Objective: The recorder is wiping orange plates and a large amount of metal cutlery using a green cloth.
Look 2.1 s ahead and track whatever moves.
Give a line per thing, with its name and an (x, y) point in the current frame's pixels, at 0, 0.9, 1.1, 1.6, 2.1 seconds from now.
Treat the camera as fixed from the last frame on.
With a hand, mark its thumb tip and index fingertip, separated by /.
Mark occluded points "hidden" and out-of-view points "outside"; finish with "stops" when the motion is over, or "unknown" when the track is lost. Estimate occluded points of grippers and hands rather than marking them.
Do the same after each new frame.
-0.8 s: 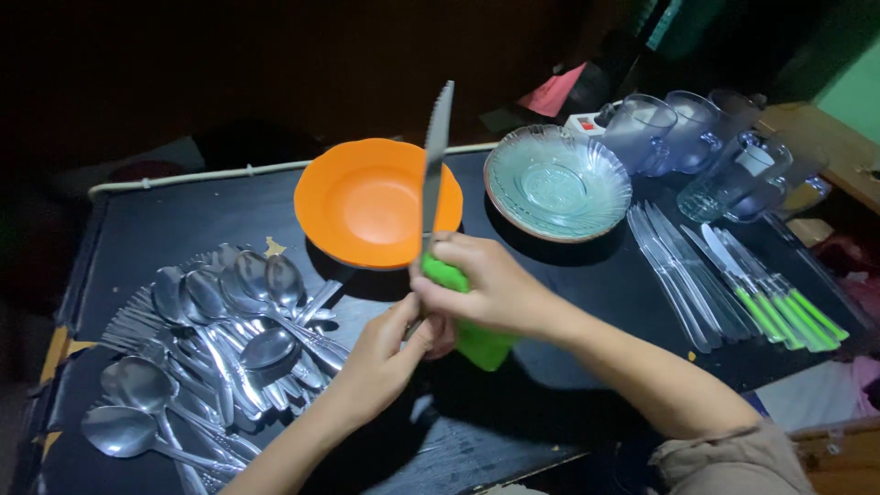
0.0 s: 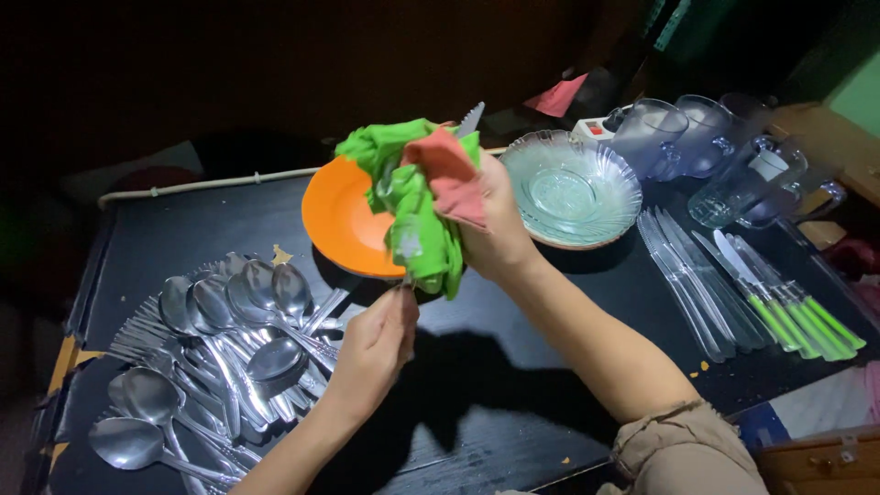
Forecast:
serrated metal table knife: (433, 206) (379, 217) (416, 198) (299, 277) (239, 275)
green cloth with pink patch: (418, 203) (359, 286) (392, 264) (403, 355) (456, 330)
left hand: (402, 301)/(413, 329) (388, 310)/(391, 303) (377, 301)/(383, 303) (238, 224)/(278, 212) (118, 237)/(169, 210)
right hand: (416, 203)/(406, 161) (378, 250)/(370, 226) (398, 225)/(384, 225) (355, 318)/(363, 316) (411, 294)/(405, 294)

